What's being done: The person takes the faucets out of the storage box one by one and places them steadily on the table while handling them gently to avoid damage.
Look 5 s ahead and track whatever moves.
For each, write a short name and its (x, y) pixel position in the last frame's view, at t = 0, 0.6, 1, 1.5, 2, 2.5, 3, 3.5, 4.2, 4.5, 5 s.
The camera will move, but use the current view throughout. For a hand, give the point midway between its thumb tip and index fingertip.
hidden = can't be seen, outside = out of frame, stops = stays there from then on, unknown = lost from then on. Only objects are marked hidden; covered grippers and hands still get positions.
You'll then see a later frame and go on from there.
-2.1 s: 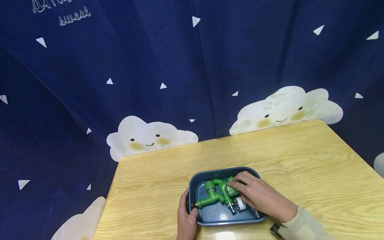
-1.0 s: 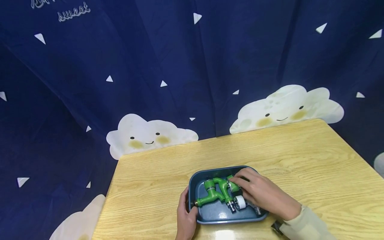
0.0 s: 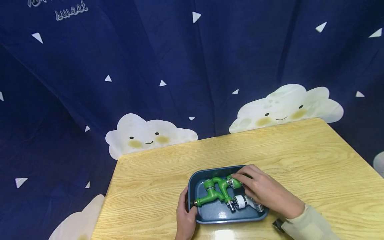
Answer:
green faucet with chrome spout: (248, 187) (250, 186) (251, 185) (253, 183) (255, 181) (257, 180) (259, 178) (261, 176) (263, 174) (265, 173) (267, 172)
right hand: (240, 180) (243, 177) (244, 176) (246, 175) (248, 171) (250, 171) (252, 169) (254, 168) (256, 166) (258, 165) (260, 164)

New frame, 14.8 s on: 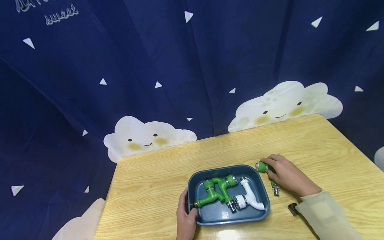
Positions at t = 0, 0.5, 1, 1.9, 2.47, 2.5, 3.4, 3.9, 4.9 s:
right hand: (265, 165) (265, 164) (265, 164) (264, 164) (264, 164) (264, 164) (264, 162) (263, 163) (258, 167)

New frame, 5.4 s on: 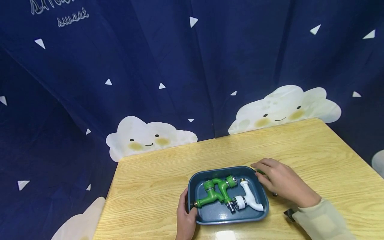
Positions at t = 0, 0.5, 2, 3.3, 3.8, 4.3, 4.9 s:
right hand: (255, 170) (252, 173) (244, 183) (242, 187) (241, 188) stops

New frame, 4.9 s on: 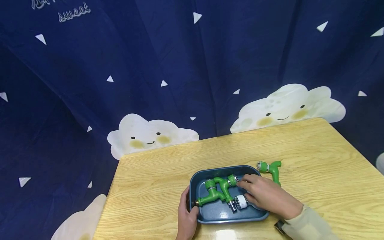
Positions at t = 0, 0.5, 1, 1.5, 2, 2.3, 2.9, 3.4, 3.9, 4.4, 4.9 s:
right hand: (242, 189) (243, 190) (243, 192) (243, 192) (245, 195) (243, 197) stops

